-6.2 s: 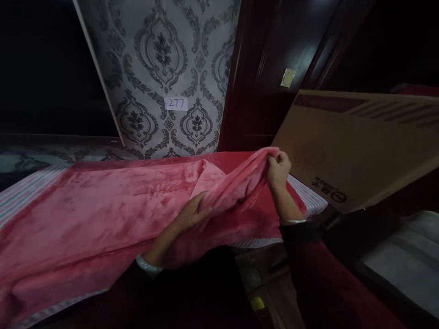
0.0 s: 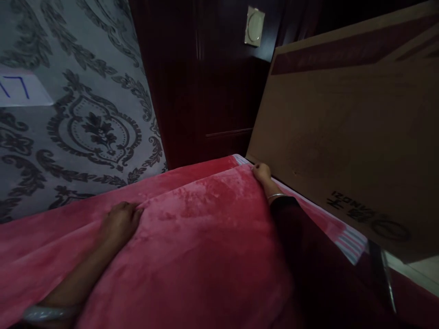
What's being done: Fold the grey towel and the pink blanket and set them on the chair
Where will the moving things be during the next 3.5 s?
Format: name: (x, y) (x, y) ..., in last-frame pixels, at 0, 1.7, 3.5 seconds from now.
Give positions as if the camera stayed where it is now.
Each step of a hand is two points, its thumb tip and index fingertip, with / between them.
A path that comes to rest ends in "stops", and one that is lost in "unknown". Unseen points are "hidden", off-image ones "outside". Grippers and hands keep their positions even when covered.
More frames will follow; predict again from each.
pink fleece blanket: (154, 256) (134, 264) outside
left hand: (139, 207)/(138, 208) outside outside
right hand: (252, 168)/(251, 168) (314, 209)/(318, 210) unknown

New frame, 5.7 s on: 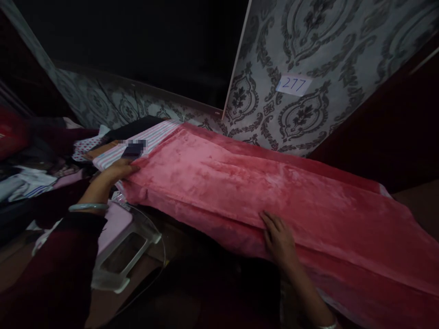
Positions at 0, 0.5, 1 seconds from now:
pink fleece blanket: (271, 194) (259, 187) (244, 191)
left hand: (138, 168)/(138, 169) (169, 149)/(170, 146) (199, 140)/(200, 139)
right hand: (266, 227)/(258, 213) (278, 199)/(274, 193) (290, 167)/(287, 161)

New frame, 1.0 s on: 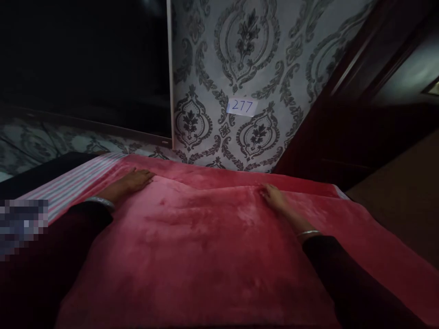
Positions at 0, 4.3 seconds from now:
pink fleece blanket: (219, 238) (255, 236)
left hand: (150, 180)/(153, 177) (77, 222)/(76, 224)
right hand: (263, 193)/(258, 185) (280, 283)/(265, 263)

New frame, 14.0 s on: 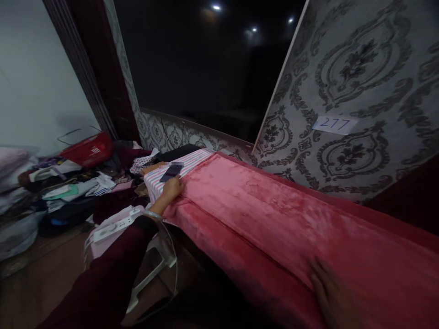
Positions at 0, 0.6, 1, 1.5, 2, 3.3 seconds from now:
pink fleece blanket: (302, 228) (309, 226) (330, 241) (346, 252) (345, 255) (351, 255)
right hand: (317, 279)/(310, 264) (314, 275)/(307, 262) (311, 269)/(305, 257) (312, 254)/(308, 243) (287, 190)/(294, 183) (299, 212)/(306, 202)

